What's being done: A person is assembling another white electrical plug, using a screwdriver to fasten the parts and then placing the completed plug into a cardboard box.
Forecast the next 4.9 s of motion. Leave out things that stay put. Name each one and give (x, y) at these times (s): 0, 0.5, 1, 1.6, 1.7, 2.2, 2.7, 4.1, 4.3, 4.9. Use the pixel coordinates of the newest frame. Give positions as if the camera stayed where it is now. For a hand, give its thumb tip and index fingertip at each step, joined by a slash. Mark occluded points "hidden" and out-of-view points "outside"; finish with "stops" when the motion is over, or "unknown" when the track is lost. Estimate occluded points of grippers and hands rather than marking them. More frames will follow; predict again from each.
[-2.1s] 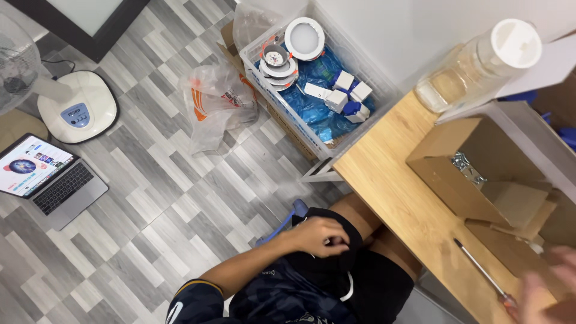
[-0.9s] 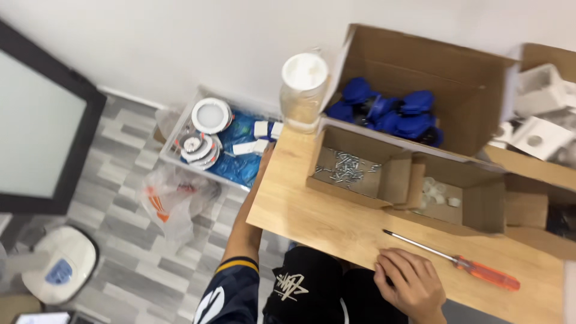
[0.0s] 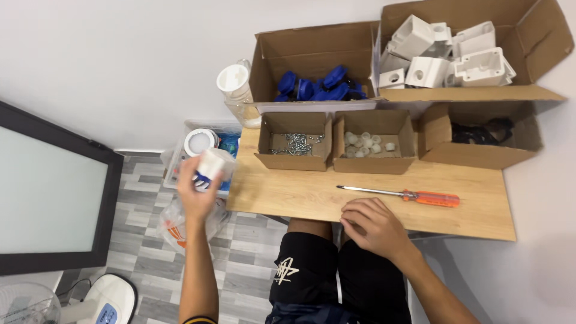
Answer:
white electrical plug with blue cap: (209, 169) (333, 199) (328, 201) (332, 197) stops
small translucent white threaded cap: hidden (337, 194) (339, 193) (341, 192) (342, 192) (342, 193) (342, 193) hidden (342, 195) (359, 177)
left hand: (223, 171)/(204, 157) (342, 215)/(337, 187) stops
right hand: (344, 219)/(342, 218) (346, 208)/(346, 198) (332, 195)/(333, 192) (337, 197)/(332, 180) (333, 197)/(334, 186) (335, 200)/(334, 185) (339, 199)/(335, 184) (344, 207)/(326, 198) (342, 202)/(333, 194) (361, 184)/(353, 172)

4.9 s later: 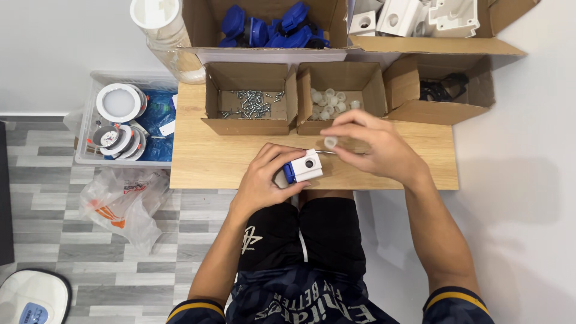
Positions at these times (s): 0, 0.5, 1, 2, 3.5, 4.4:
white electrical plug with blue cap: (302, 167) (303, 168) (302, 173) (289, 164) (287, 168) (287, 169)
orange-handled screwdriver: (326, 152) (326, 152) (365, 158) (382, 179) (369, 174) (369, 172)
left hand: (307, 183)/(306, 154) (307, 183)/(305, 155) (295, 188)/(316, 170) (309, 185)/(283, 160) (305, 183)/(291, 155) (304, 183)/(291, 156)
right hand: (331, 149)/(324, 137) (388, 118)/(402, 96) (384, 173)/(393, 150) (422, 183)/(424, 178) (393, 184)/(403, 179) (395, 172)/(393, 155)

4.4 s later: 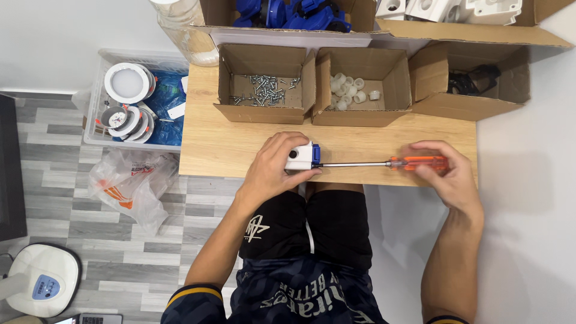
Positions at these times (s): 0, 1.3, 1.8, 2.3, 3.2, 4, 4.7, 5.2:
orange-handled screwdriver: (387, 164) (389, 166) (390, 166) (388, 168) (389, 168) (390, 168) (400, 159) (410, 153)
small metal screw: hidden hidden hidden (317, 166) (318, 165) (318, 166) (324, 155) hidden
left hand: (320, 172)/(307, 144) (320, 173)/(307, 143) (321, 173)/(307, 143) (321, 173)/(308, 143) (321, 173)/(308, 143) (321, 173)/(307, 143) (322, 161)/(321, 155) (276, 94)/(300, 79)
right hand: (416, 165)/(414, 146) (413, 180)/(425, 161) (419, 173)/(425, 163) (421, 160)/(413, 162) (425, 166)/(421, 162) (424, 178)/(429, 169) (438, 174)/(452, 165) (445, 170)/(461, 164)

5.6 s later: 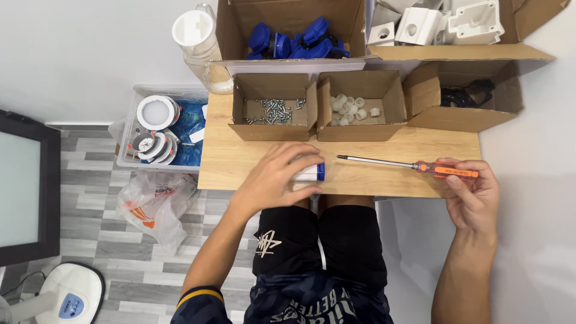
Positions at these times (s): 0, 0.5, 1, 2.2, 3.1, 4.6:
orange-handled screwdriver: (409, 166) (410, 171) (396, 176) (391, 181) (390, 187) (391, 182)
left hand: (321, 191)/(323, 160) (314, 161)/(318, 149) (327, 192)/(325, 158) (326, 183)/(320, 169) (325, 183)/(319, 169) (315, 183)/(318, 170)
right hand: (451, 179)/(459, 170) (460, 175)/(460, 167) (441, 178)/(441, 172) (427, 182)/(428, 177) (424, 177)/(419, 201) (419, 188)/(420, 174)

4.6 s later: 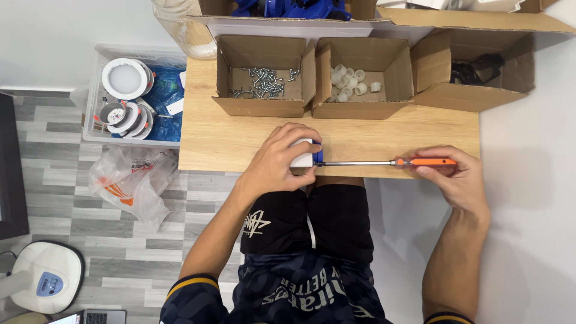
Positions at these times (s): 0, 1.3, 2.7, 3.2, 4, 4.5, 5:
right hand: (419, 170)/(421, 156) (431, 155)/(415, 176) (424, 160)/(417, 163) (423, 167)/(414, 154) (418, 177)/(429, 169) (431, 157)/(415, 156) (430, 170)/(440, 148)

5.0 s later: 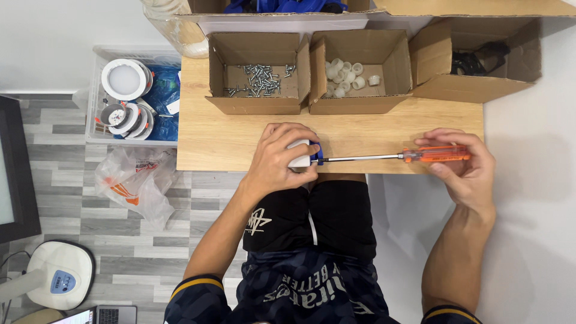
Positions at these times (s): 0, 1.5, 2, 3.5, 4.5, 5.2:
orange-handled screwdriver: (398, 156) (416, 156) (412, 155) (390, 160) stops
left hand: (314, 159)/(314, 154) (310, 148)/(305, 125) (321, 147)/(319, 133) (319, 160)/(324, 142) stops
right hand: (431, 164)/(441, 141) (458, 165)/(455, 158) (449, 170)/(456, 158) (427, 163)/(422, 157) (418, 172)/(426, 165) (419, 170)/(431, 161)

